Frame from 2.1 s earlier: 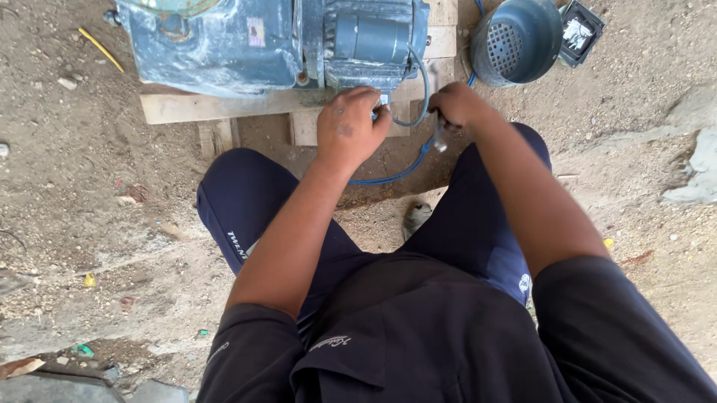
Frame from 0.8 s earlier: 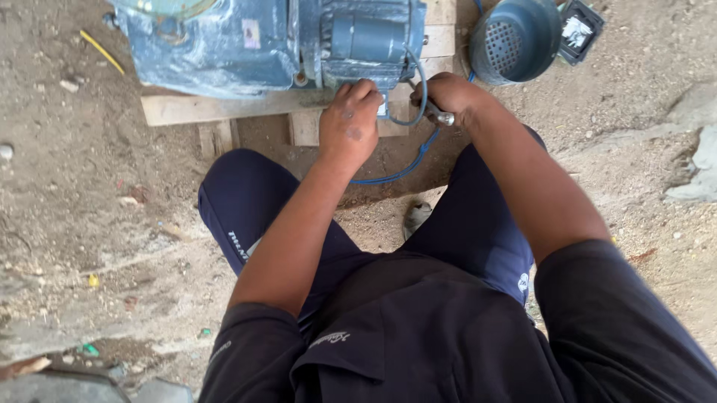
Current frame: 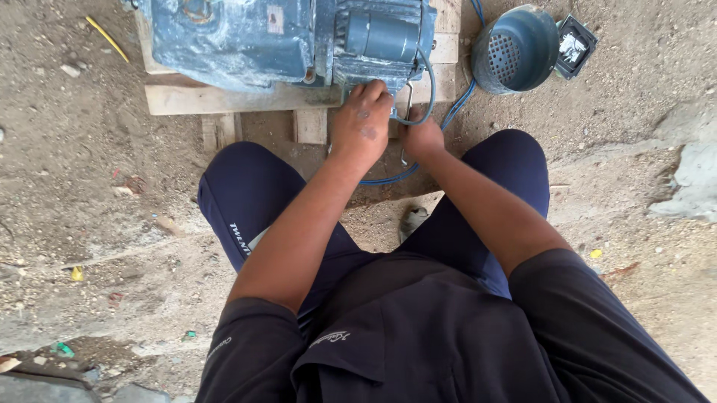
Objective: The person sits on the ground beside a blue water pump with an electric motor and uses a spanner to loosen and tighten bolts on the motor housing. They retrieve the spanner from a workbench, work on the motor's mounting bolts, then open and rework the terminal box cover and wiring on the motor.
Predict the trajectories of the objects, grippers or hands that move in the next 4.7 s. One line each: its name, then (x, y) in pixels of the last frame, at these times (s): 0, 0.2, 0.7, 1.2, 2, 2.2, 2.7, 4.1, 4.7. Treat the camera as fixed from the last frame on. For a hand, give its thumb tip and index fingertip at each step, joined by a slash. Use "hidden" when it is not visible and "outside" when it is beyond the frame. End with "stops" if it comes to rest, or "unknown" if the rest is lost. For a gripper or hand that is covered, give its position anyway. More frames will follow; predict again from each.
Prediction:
metal spanner: (406, 123) (407, 124) (402, 130) (408, 121) (411, 121) (446, 104) (422, 117) (439, 102) (407, 116)
left hand: (379, 115)/(386, 107) (386, 123)/(388, 116) (375, 119)/(358, 114) (379, 117)/(370, 142) (387, 94)/(394, 108) (387, 93)/(394, 107) (384, 92)/(390, 105) stops
right hand: (399, 121)/(410, 117) (399, 121)/(412, 119) (395, 123)/(403, 116) (398, 114)/(408, 112) (404, 110)/(407, 111) (424, 102)/(421, 102) (409, 104)/(413, 112) (418, 89)/(418, 105) (396, 105)/(405, 100)

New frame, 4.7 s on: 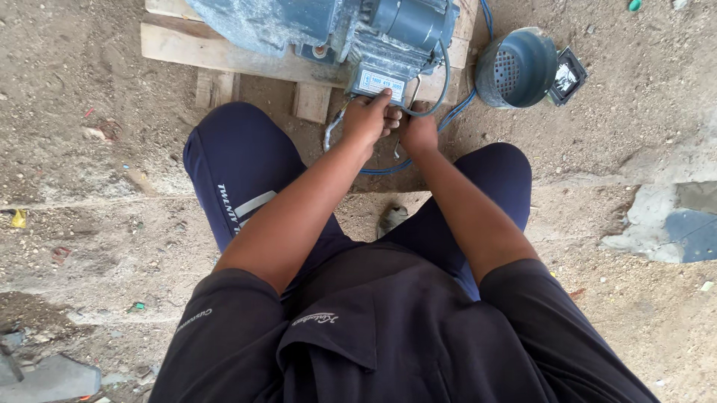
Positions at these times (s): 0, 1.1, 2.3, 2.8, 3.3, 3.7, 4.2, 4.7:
metal spanner: (407, 116) (432, 120) (437, 104) (408, 116) (408, 118) (407, 123) (445, 105) (408, 117)
right hand: (398, 104)/(407, 101) (419, 101)/(422, 112) (421, 86)/(423, 99) (402, 104)/(409, 110) (399, 110)/(409, 106) (401, 109)/(404, 110) (432, 85)/(427, 97) (401, 109)/(407, 111)

